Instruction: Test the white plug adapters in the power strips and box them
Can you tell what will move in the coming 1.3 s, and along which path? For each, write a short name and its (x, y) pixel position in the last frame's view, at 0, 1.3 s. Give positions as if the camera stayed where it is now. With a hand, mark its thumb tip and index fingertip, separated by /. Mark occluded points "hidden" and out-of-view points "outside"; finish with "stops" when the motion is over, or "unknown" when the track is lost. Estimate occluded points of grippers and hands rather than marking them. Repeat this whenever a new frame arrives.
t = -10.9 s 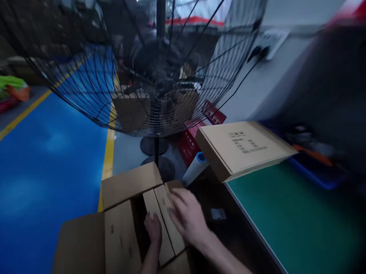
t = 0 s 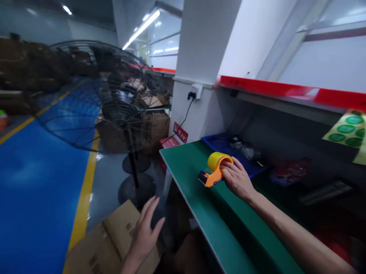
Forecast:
orange and blue tape dispenser: (216, 169) (122, 259)
right hand: (222, 175)/(216, 176) (119, 273)/(119, 253)

